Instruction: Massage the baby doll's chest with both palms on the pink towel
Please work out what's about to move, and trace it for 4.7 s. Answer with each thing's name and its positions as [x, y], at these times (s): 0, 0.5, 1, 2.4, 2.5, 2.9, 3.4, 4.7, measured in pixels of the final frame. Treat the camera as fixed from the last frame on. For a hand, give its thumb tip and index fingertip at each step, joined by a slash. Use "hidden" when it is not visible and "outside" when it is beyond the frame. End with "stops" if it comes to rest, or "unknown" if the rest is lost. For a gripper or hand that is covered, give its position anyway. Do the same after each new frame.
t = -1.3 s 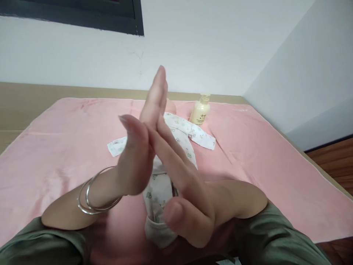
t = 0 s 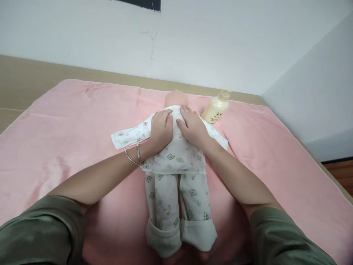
left hand: [169, 115]/[174, 112] [166, 112]/[170, 110] [169, 116]/[173, 113] [173, 121]/[174, 116] [172, 116]/[172, 118] [179, 127]/[181, 125] [177, 125]/[178, 125] [172, 118]/[172, 116]

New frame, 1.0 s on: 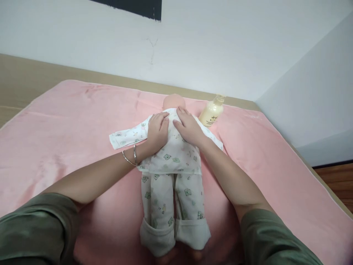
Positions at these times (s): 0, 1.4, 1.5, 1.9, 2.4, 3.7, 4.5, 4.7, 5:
left hand: [166, 117]/[171, 115] [170, 123]/[171, 118] [169, 118]/[169, 120] [176, 129]/[177, 126] [174, 127]/[175, 127] [169, 120]/[170, 118] [168, 118]/[169, 120] [171, 125]/[170, 121] [170, 122]/[170, 122]
right hand: [174, 121]/[174, 109] [177, 121]/[181, 114] [175, 125]/[180, 116] [178, 118]/[181, 115] [177, 118]/[180, 114] [175, 120]/[178, 113] [172, 126]/[175, 115] [176, 119]/[178, 114] [175, 122]/[178, 119]

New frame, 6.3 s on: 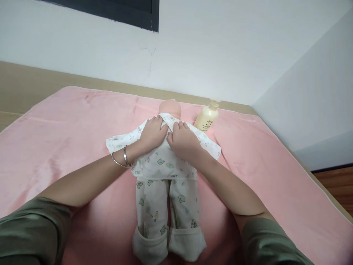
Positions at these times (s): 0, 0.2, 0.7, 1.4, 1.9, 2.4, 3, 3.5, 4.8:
left hand: [165, 125]/[167, 127] [167, 129]/[168, 131] [166, 124]/[168, 126] [163, 125]/[166, 129] [163, 125]/[165, 119] [163, 128]/[168, 122] [166, 131]/[171, 126] [167, 131]/[171, 130] [164, 128]/[165, 119]
right hand: [170, 132]/[171, 128] [173, 126]/[174, 125] [170, 133]/[170, 125] [170, 130]/[170, 126] [172, 124]/[176, 119] [173, 127]/[175, 121] [173, 126]/[175, 123] [174, 124]/[174, 122] [173, 126]/[169, 113]

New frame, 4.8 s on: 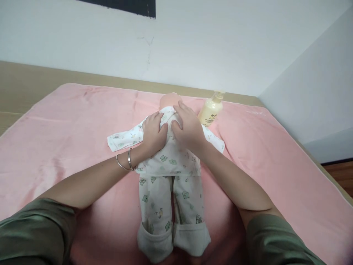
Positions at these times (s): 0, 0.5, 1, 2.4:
right hand: [175, 121]/[170, 107] [179, 117]/[169, 106] [175, 121]/[166, 109] [204, 90]/[205, 85]

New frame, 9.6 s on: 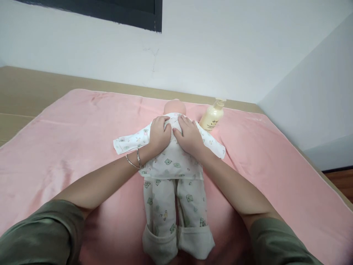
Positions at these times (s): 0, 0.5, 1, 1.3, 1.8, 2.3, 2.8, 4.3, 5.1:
left hand: [168, 124]/[170, 120] [164, 121]/[165, 115] [168, 125]/[170, 119] [167, 126]/[170, 120] [168, 124]/[170, 119] [168, 125]/[168, 119] [173, 130]/[173, 127] stops
right hand: [174, 129]/[175, 117] [176, 126]/[181, 115] [174, 127]/[172, 116] [172, 138]/[168, 125] [175, 131]/[178, 119] [177, 125]/[182, 116] [178, 123]/[182, 117] [176, 130]/[178, 124] [178, 128]/[179, 126]

